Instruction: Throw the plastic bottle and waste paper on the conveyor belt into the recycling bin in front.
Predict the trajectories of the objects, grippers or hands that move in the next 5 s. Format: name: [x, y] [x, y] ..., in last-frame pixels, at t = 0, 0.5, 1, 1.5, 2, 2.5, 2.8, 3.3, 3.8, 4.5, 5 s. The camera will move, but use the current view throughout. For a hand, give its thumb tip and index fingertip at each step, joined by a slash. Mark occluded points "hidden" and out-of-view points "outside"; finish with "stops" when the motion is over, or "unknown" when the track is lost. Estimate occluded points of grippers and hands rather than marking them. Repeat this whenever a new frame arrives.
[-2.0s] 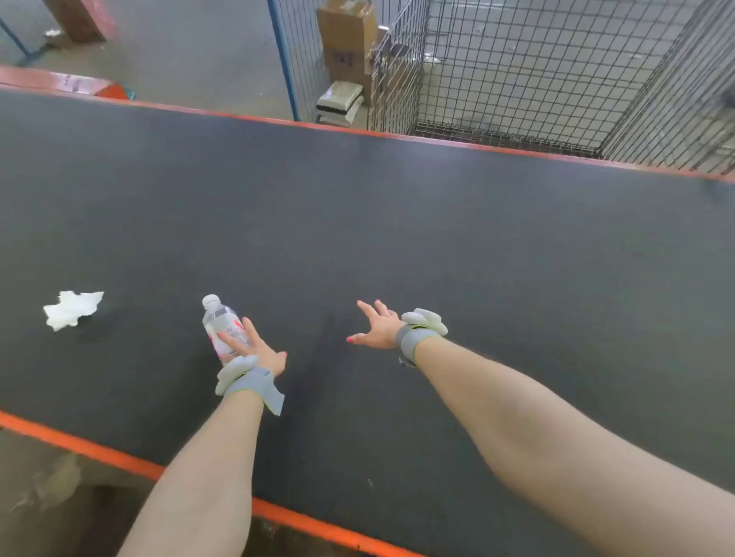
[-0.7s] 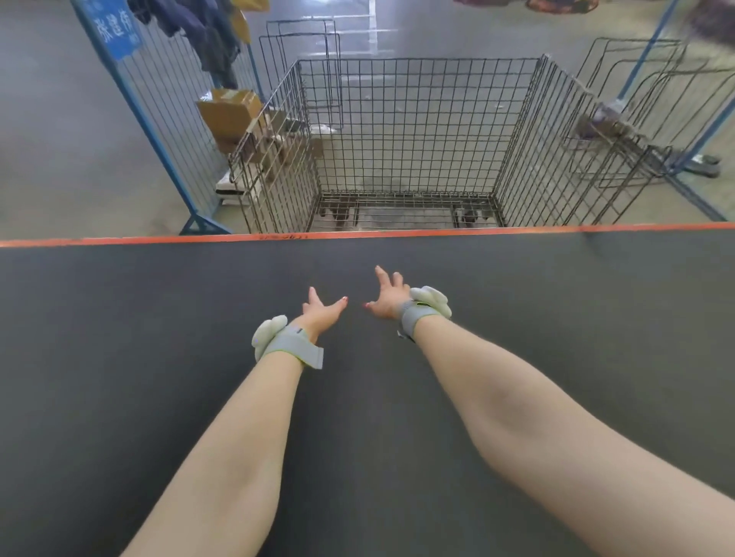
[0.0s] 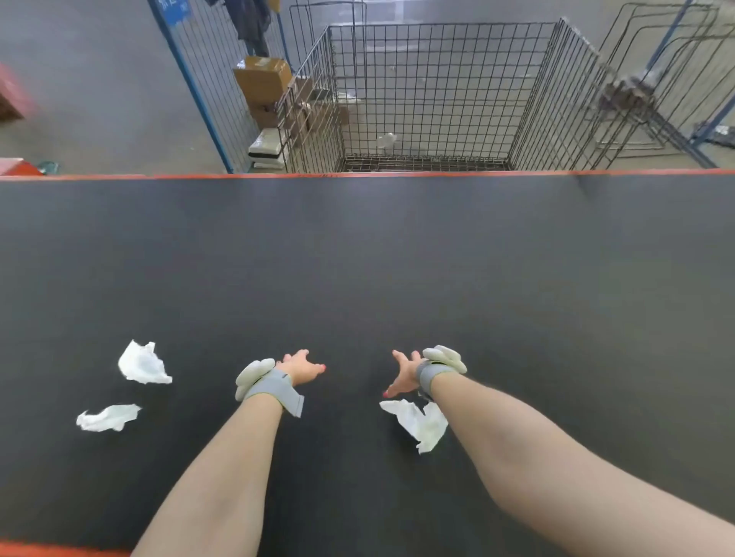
clear bottle with lime-green cap: hidden outside outside outside [244, 414] [331, 307] [381, 164] [417, 162] stops
cola bottle with red label: hidden hidden hidden hidden outside outside outside outside outside [331, 309] [350, 147]
left hand: [322, 366]/[303, 351] [270, 419]/[249, 379] [291, 416]/[291, 377] [223, 380]/[212, 355] [218, 396]/[209, 378] [285, 313]/[275, 302] [312, 258]/[300, 250] [304, 337]/[290, 304] [260, 444]/[237, 376] [339, 312]/[335, 322] [362, 147]/[338, 162]
right hand: [384, 395]/[397, 350] [355, 404]/[356, 349] [354, 398]/[351, 365] [304, 386]/[291, 342] [300, 396]/[256, 387] [342, 323]/[349, 301] [360, 136]/[373, 164] [338, 277]/[359, 258] [315, 390]/[330, 337] [375, 301]/[395, 271] [393, 156]/[412, 158]

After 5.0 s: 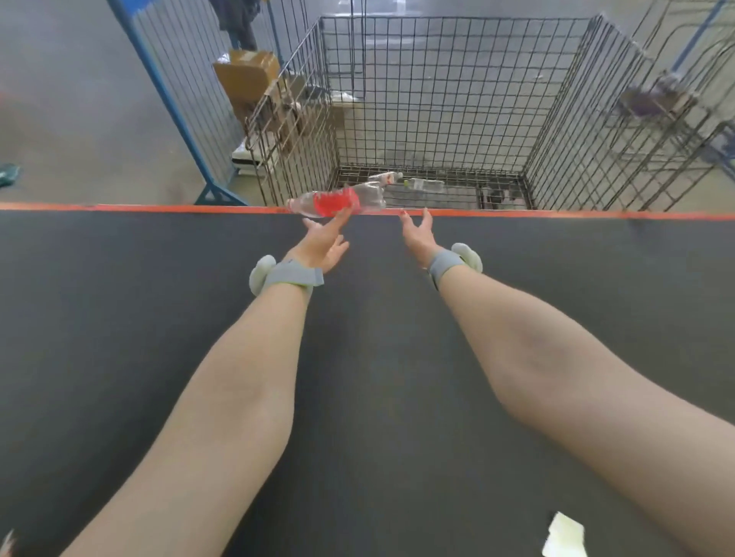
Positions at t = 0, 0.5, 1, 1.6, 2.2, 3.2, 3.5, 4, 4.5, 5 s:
ribbed clear bottle with white cap: hidden hidden hidden hidden hidden outside outside outside [293, 539] [340, 203]
left hand: [353, 208]/[320, 220] [328, 407]/[284, 360] outside outside outside/[162, 552] [305, 410]/[285, 376] [227, 545]/[205, 491] outside [326, 520]/[277, 453] [377, 195]/[334, 208]
right hand: [399, 214]/[424, 212] [365, 324]/[398, 301] outside/[361, 527] outside/[303, 532] outside/[283, 512] [350, 347]/[388, 321] [315, 497]/[357, 434] outside/[337, 510] [370, 513]/[406, 445] [410, 269]/[440, 246]

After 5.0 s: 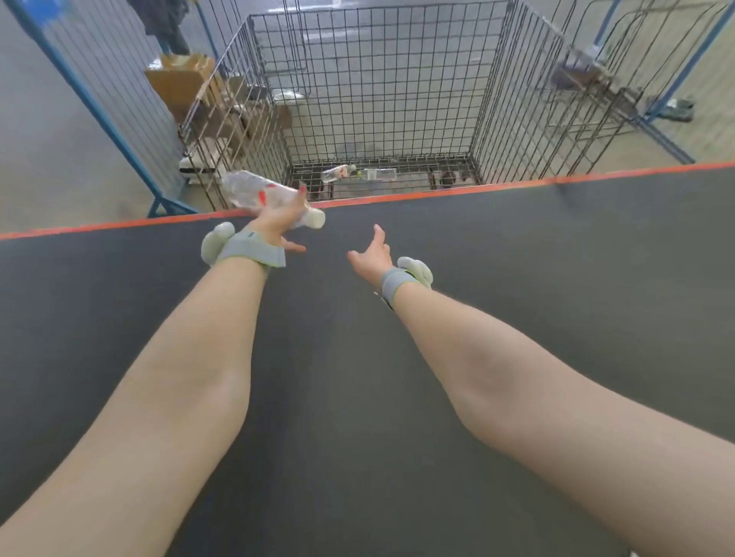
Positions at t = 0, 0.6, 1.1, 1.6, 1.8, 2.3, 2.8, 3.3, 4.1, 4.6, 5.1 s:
small clear bottle with purple cap: hidden hidden hidden hidden hidden hidden outside [300, 328] hidden hidden hidden
left hand: [307, 188]/[272, 205] [314, 344]/[253, 314] [294, 541]/[248, 480] outside outside outside [208, 552]/[190, 506] [278, 369]/[261, 343] [279, 505]/[265, 460] outside/[165, 528] outside/[179, 543]
right hand: [352, 254]/[378, 229] [322, 337]/[352, 290] [332, 522]/[365, 451] outside/[351, 551] outside/[359, 538] outside/[328, 525] [264, 525]/[287, 450] [330, 311]/[352, 275] [349, 476]/[372, 419] outside/[267, 536] outside/[308, 482]

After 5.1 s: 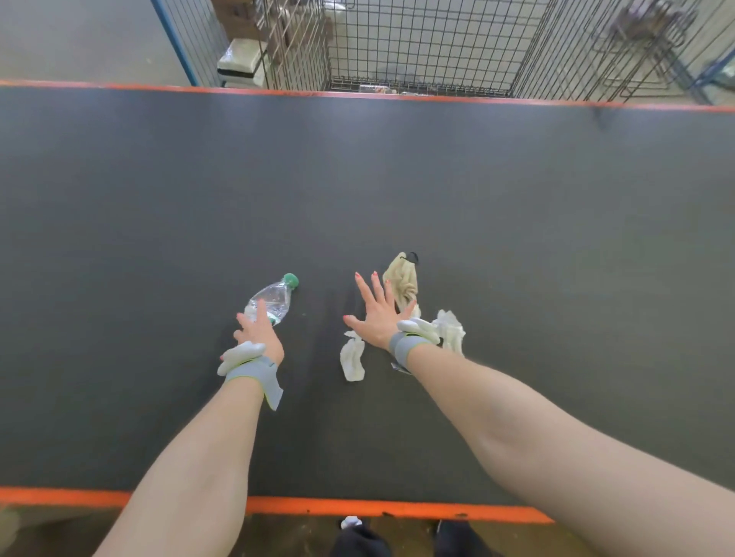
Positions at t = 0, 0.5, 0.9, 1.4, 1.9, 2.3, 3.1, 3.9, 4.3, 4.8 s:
crushed clear bottle with green cap: [264, 312] [327, 248] [376, 55] hidden hidden hidden hidden hidden hidden hidden
square clear bottle with pale green label: hidden hidden hidden [94, 232] [94, 232] [252, 286] [405, 275] [402, 20] hidden hidden
left hand: [265, 346]/[260, 302] [322, 253]/[316, 247] [368, 37]/[374, 65] [363, 200]/[343, 180] [318, 317]/[297, 281] [275, 301]/[252, 274] [332, 269]/[309, 258] [358, 178]/[340, 159] [338, 254]/[312, 217] [277, 320]/[249, 275]
right hand: [347, 317]/[358, 274] [371, 251]/[385, 224] [404, 83]/[426, 67] [387, 183]/[404, 158] [352, 313]/[358, 267] [359, 366]/[356, 329] [392, 287]/[408, 249] [369, 135]/[395, 128] [347, 238]/[367, 213] [377, 318]/[376, 286]

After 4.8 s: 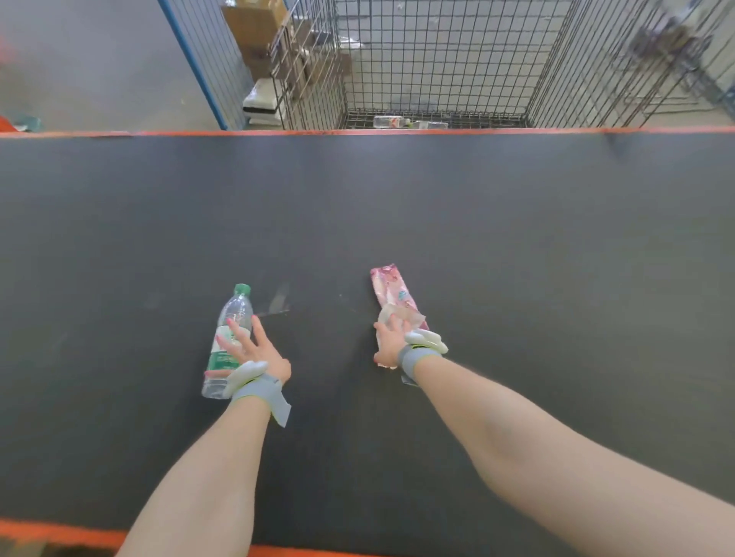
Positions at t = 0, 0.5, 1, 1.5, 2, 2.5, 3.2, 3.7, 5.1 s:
water bottle with green cap and green-white label: [229, 343] [324, 298] [371, 174] hidden hidden hidden hidden hidden hidden
water bottle with red cap and red-white label: hidden hidden hidden hidden [58, 347] [58, 347] [314, 351] [385, 249] hidden
left hand: [278, 361]/[252, 316] [336, 325]/[307, 292] [383, 163]/[357, 177] [411, 190]/[371, 168] [351, 297]/[315, 268] [316, 399]/[287, 365] [330, 394]/[297, 353] [397, 255]/[370, 250] [315, 361]/[286, 329]
right hand: [379, 358]/[379, 324] [381, 313]/[388, 279] [401, 207]/[410, 182] [403, 196]/[416, 169] [390, 305]/[403, 269] [384, 423]/[397, 374] [341, 364]/[354, 325] [421, 270]/[440, 245] [395, 357]/[416, 324]

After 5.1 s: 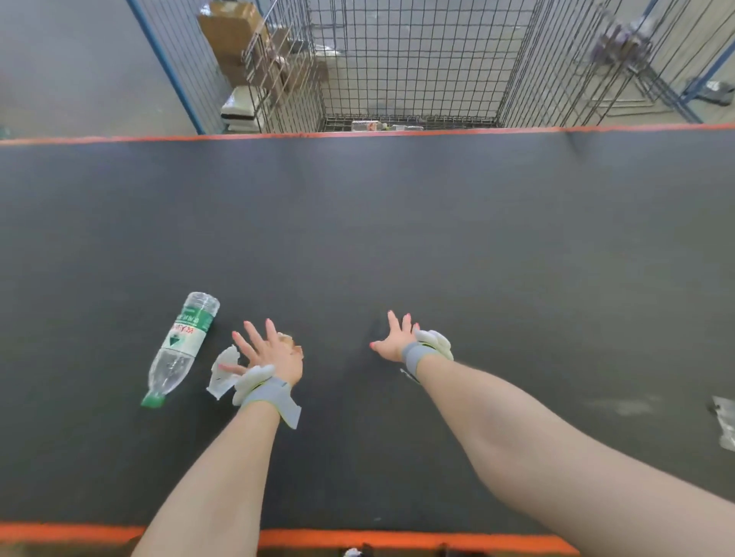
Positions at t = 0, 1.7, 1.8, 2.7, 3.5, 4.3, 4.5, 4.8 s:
blue-tinted bottle with blue cap: hidden hidden [150, 301] [150, 301] [373, 232] hidden hidden hidden
right hand: [373, 344]/[393, 312] [373, 158]/[386, 141] [366, 180]/[381, 161] [315, 345]/[338, 307] [367, 210]/[403, 200] [356, 290]/[372, 257] [379, 330]/[397, 299] [341, 344]/[352, 298]

